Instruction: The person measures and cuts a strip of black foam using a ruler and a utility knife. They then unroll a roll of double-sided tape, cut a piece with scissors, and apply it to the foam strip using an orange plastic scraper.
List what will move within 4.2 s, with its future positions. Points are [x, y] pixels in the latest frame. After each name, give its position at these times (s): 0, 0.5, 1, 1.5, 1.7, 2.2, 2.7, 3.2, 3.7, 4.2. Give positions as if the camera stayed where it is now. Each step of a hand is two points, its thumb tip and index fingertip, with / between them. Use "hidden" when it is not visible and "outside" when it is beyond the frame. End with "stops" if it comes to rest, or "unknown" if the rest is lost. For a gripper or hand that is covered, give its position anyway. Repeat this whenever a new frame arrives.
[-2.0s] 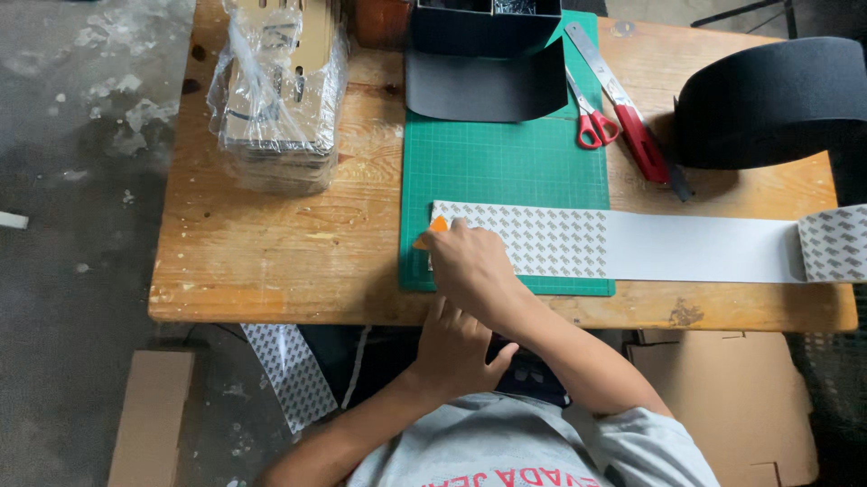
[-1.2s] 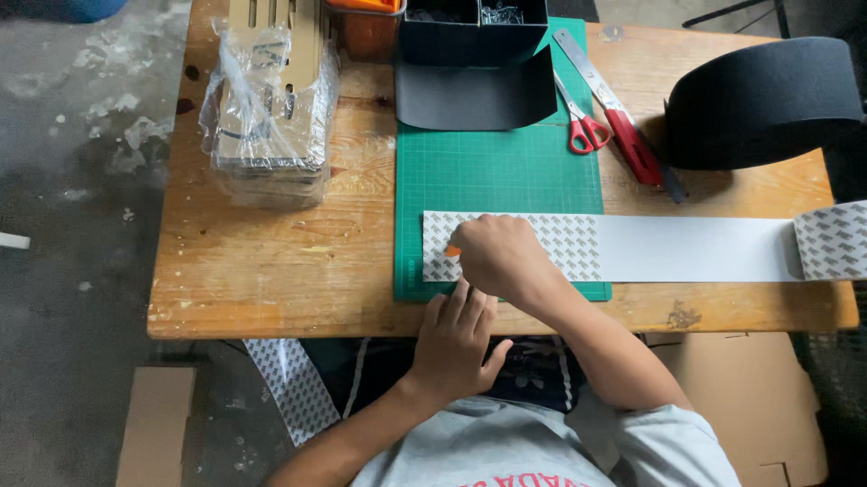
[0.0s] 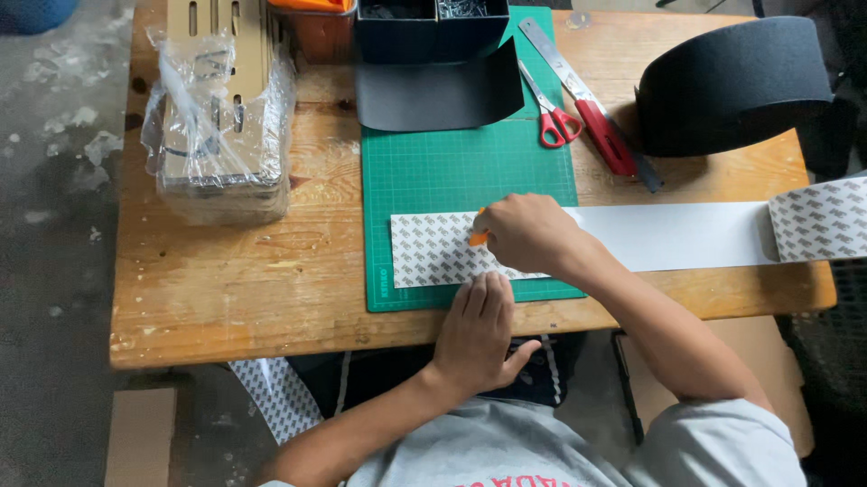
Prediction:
orange plastic scraper: [478, 234] [405, 219] [439, 226] [525, 218] [559, 210] [465, 216] [527, 227] [549, 230] [410, 256] [566, 259]
left hand: [539, 344]/[504, 280] [531, 342]/[505, 281] [458, 283]/[428, 240] [452, 282]/[426, 238] [452, 283]/[426, 240] [428, 273]/[417, 246] [422, 274]/[408, 257] [406, 279]/[406, 255] [411, 288]/[401, 228] [405, 284]/[404, 229]
right hand: [494, 237]/[488, 239] [416, 219]/[405, 218] [453, 233]/[444, 230] [515, 233]/[522, 225] [546, 229]/[556, 216] [461, 232]/[459, 221] [518, 249]/[525, 232] [546, 250]/[552, 234] [407, 284]/[426, 267] [564, 278]/[568, 266]

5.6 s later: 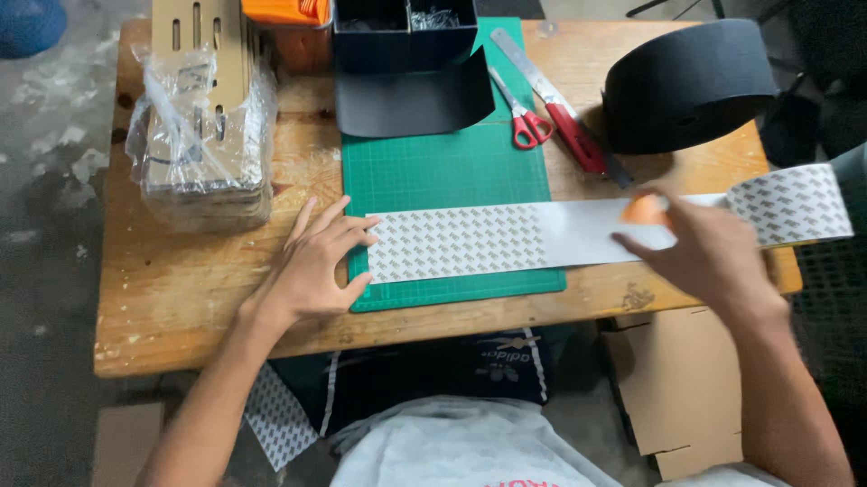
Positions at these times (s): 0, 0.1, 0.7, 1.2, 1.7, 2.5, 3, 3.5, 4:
orange plastic scraper: [645, 210] [835, 165] [727, 188] [623, 195] [402, 267] [554, 263] [389, 247] [528, 244] [483, 229]
patterned white double-sided tape roll: [790, 206] [784, 206] [697, 211] [675, 211] stops
left hand: [365, 279]/[371, 251] [365, 277]/[371, 249] [361, 275]/[374, 248] [382, 265]/[380, 240] [381, 263]/[383, 241] [376, 264]/[383, 244] [377, 269]/[378, 234] [377, 265]/[377, 246] [375, 267]/[376, 237]
right hand: [617, 241]/[644, 198] [758, 175]/[863, 140] [662, 209]/[743, 209] [602, 213]/[641, 179] [422, 280]/[398, 272] [568, 266]/[559, 263] [402, 259]/[400, 251] [534, 260]/[528, 249] [493, 237]/[489, 228]

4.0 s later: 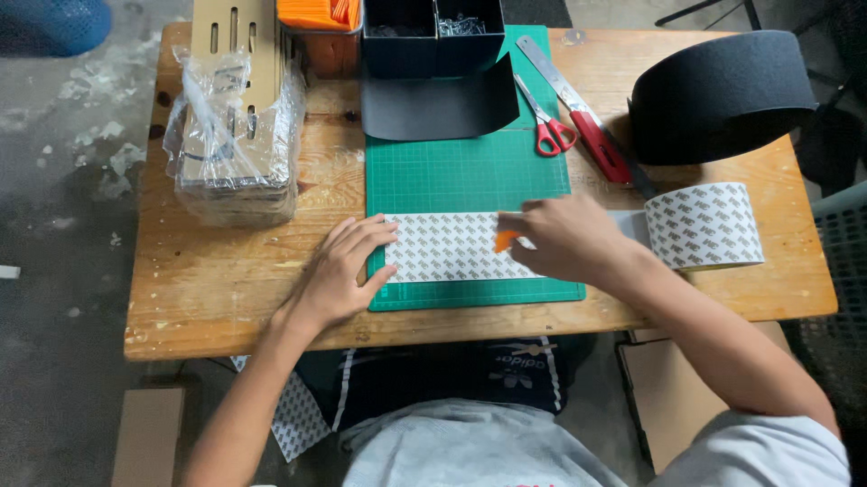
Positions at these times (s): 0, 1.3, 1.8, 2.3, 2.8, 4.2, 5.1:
orange plastic scraper: [505, 235] [434, 230] [399, 214] [386, 235] [394, 243] [438, 232] [438, 264]
left hand: [396, 269]/[398, 239] [430, 302]/[436, 282] [451, 313]/[435, 276] [449, 318]/[450, 299] [368, 238]/[376, 213] [430, 274]/[419, 250] [406, 263]/[411, 240]
right hand: [514, 244]/[510, 235] [443, 242]/[434, 231] [410, 224]/[407, 216] [394, 239]/[388, 232] [402, 253]/[414, 238] [447, 250]/[446, 240] [453, 275]/[451, 269]

